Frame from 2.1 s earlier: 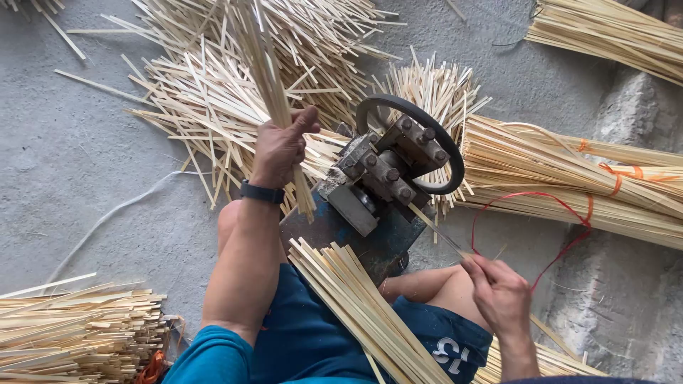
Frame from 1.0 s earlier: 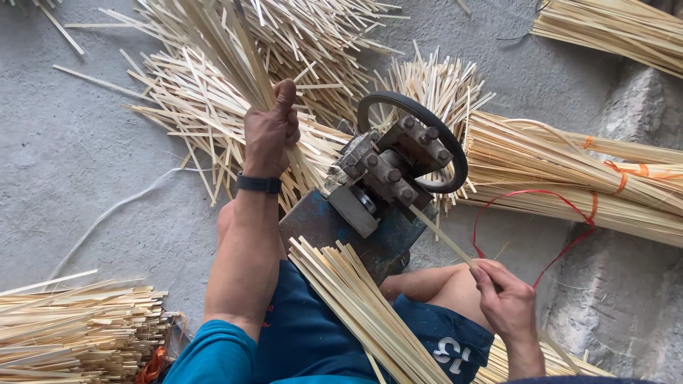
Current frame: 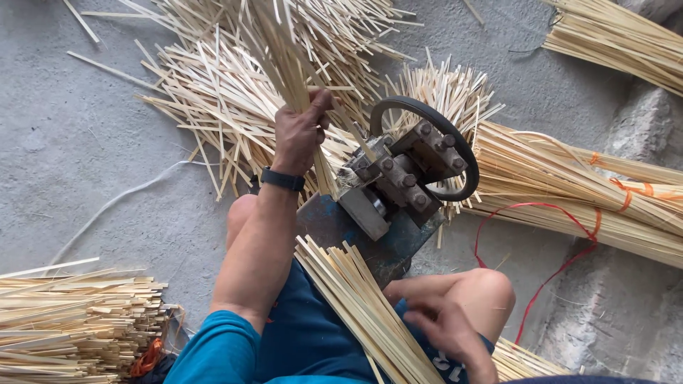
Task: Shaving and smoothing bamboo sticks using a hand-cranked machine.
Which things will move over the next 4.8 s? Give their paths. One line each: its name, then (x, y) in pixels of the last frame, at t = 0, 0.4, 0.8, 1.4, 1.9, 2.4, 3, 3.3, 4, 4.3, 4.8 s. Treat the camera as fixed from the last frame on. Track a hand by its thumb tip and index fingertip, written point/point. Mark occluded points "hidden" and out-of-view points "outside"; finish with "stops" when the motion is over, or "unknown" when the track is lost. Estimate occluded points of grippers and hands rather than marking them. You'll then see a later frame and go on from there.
thick bunch of shaved bamboo strips: (293, 85) (270, 88) (256, 87) (303, 92) (278, 80) (425, 132) (305, 97) (310, 96) (246, 85) (282, 93) (290, 87)
thin bamboo strip: hidden (426, 292) (471, 271) (438, 228) (325, 179) (566, 231) (453, 246) (348, 125) hidden hidden hidden
thin bamboo strip: hidden hidden hidden hidden hidden hidden hidden hidden (442, 273) (479, 273) (344, 126)
left hand: (325, 94)/(329, 93) (287, 80)/(307, 77) (284, 83)/(288, 80) (341, 106)/(345, 104) (337, 105)/(343, 111) (407, 191)/(430, 182) (342, 114)/(344, 113) (340, 105)/(348, 109) (266, 77)/(285, 77) (310, 96)/(313, 109) (320, 89)/(328, 94)
right hand: (414, 313)/(412, 304) (437, 309)/(434, 305) (486, 289)/(486, 281) (453, 251)/(456, 248) (450, 257)/(454, 239) (553, 258)/(526, 253) (461, 258)/(466, 251) (430, 290)/(426, 278) (446, 291)/(442, 282) (452, 251)/(453, 242) (447, 251)/(453, 243)

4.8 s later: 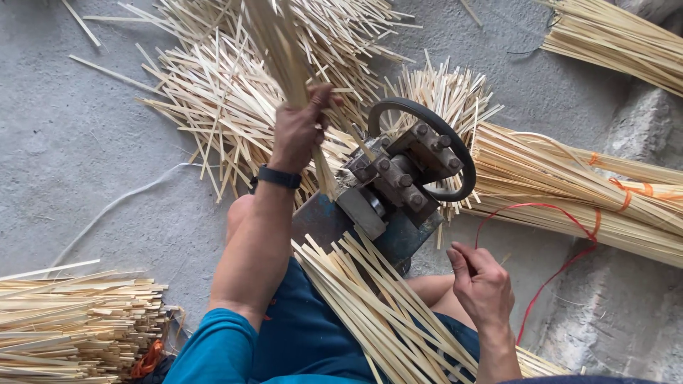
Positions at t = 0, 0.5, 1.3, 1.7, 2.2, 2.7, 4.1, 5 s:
thick bunch of shaved bamboo strips: (293, 87) (453, 151) (303, 98) (292, 89) (265, 94) (459, 145) (241, 38) hidden
thin bamboo strip: (347, 126) (401, 248) (450, 242) (348, 125) (310, 119) (568, 194) (436, 291) (478, 314)
left hand: (323, 90)/(331, 94) (414, 229)/(429, 228) (336, 113)/(337, 115) (326, 97)/(333, 101) (298, 89)/(313, 87) (432, 213)/(443, 212) (265, 17)/(281, 42) (474, 309)/(483, 301)
right hand: (450, 251)/(456, 243) (457, 231)/(449, 201) (450, 244)/(455, 239) (427, 286)/(425, 276) (436, 298)/(441, 282) (564, 211)/(531, 209) (447, 301)/(447, 298) (463, 309)/(463, 304)

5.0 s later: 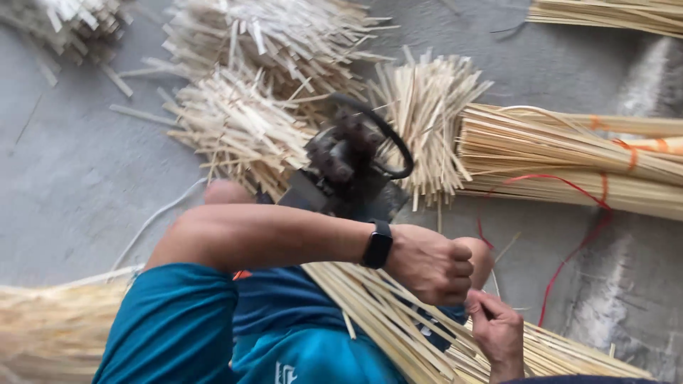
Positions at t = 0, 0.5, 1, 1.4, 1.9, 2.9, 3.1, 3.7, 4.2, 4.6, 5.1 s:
thin bamboo strip: (470, 297) (426, 247) (409, 227) (307, 130) (415, 218) (397, 212) (314, 138) (273, 103) (287, 94) (277, 101) (263, 109)
thin bamboo strip: hidden hidden hidden hidden hidden hidden hidden (438, 248) (316, 128) (394, 172) (536, 252)
left hand: (449, 285)/(457, 276) (376, 229)/(396, 220) (311, 127)/(308, 126) (296, 109)/(306, 114) (405, 233)/(405, 233) (319, 121)/(316, 119) (312, 123)/(309, 123) (294, 118)/(300, 119) (310, 111)/(317, 117) (381, 137)/(387, 133) (360, 152)/(364, 141)
right hand: (464, 296)/(467, 291) (439, 260)/(445, 254) (408, 233)/(415, 228) (397, 280)/(400, 274) (421, 223)/(425, 202) (416, 244)/(421, 238) (400, 279)/(405, 274) (440, 251)/(443, 245) (409, 238)/(414, 236) (414, 216)/(421, 193) (525, 256)/(507, 254)

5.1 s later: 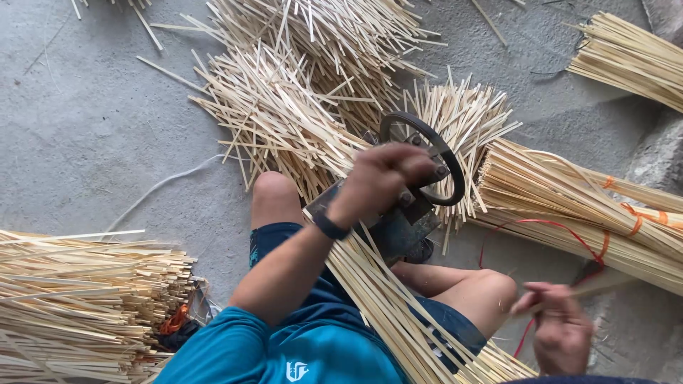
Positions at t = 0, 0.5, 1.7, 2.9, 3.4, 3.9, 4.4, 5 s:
thin bamboo strip: (314, 97) (300, 104) (312, 107) hidden hidden hidden hidden hidden
thin bamboo strip: (571, 293) (472, 278) hidden hidden hidden hidden hidden hidden
thin bamboo strip: hidden hidden hidden (456, 286) (457, 263) (334, 100) hidden hidden
thin bamboo strip: hidden hidden hidden hidden hidden hidden (446, 293) (472, 286)
small bunch of shaved bamboo strips: hidden hidden hidden (295, 82) (315, 100) (320, 92) (297, 96) (291, 95)
left hand: (422, 166)/(429, 155) (320, 128)/(323, 136) (333, 122)/(337, 129) (309, 82)/(322, 89) (342, 123)/(340, 133) (349, 106)/(354, 113) (310, 93)/(330, 95) (316, 106)/(321, 118)
right hand: (559, 296)/(538, 289) (489, 305)/(492, 297) (450, 298)/(449, 292) (462, 296)/(464, 288) (457, 270)/(464, 260) (403, 306)/(405, 299) (463, 306)/(463, 300) (485, 298)/(488, 296)

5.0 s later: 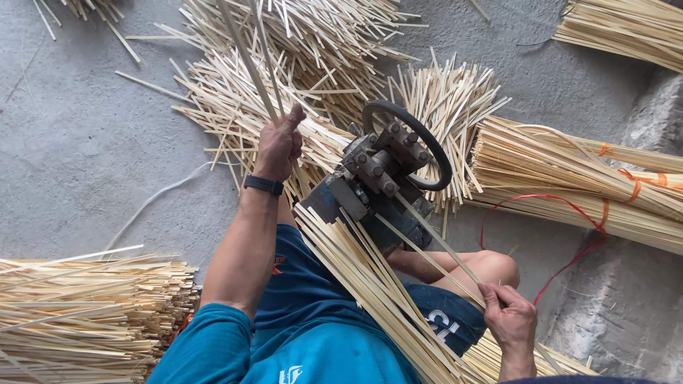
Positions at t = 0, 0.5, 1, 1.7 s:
thin bamboo strip: (470, 273) (426, 223) (292, 97) (481, 262)
small bunch of shaved bamboo strips: (267, 98) (304, 102) (254, 69) (306, 102)
left hand: (294, 107)/(302, 118) (340, 118)/(343, 121) (280, 55)/(299, 56) (332, 123)/(345, 135)
right hand: (483, 284)/(487, 281) (448, 250)/(452, 249) (420, 284)/(425, 273) (497, 281)/(493, 275)

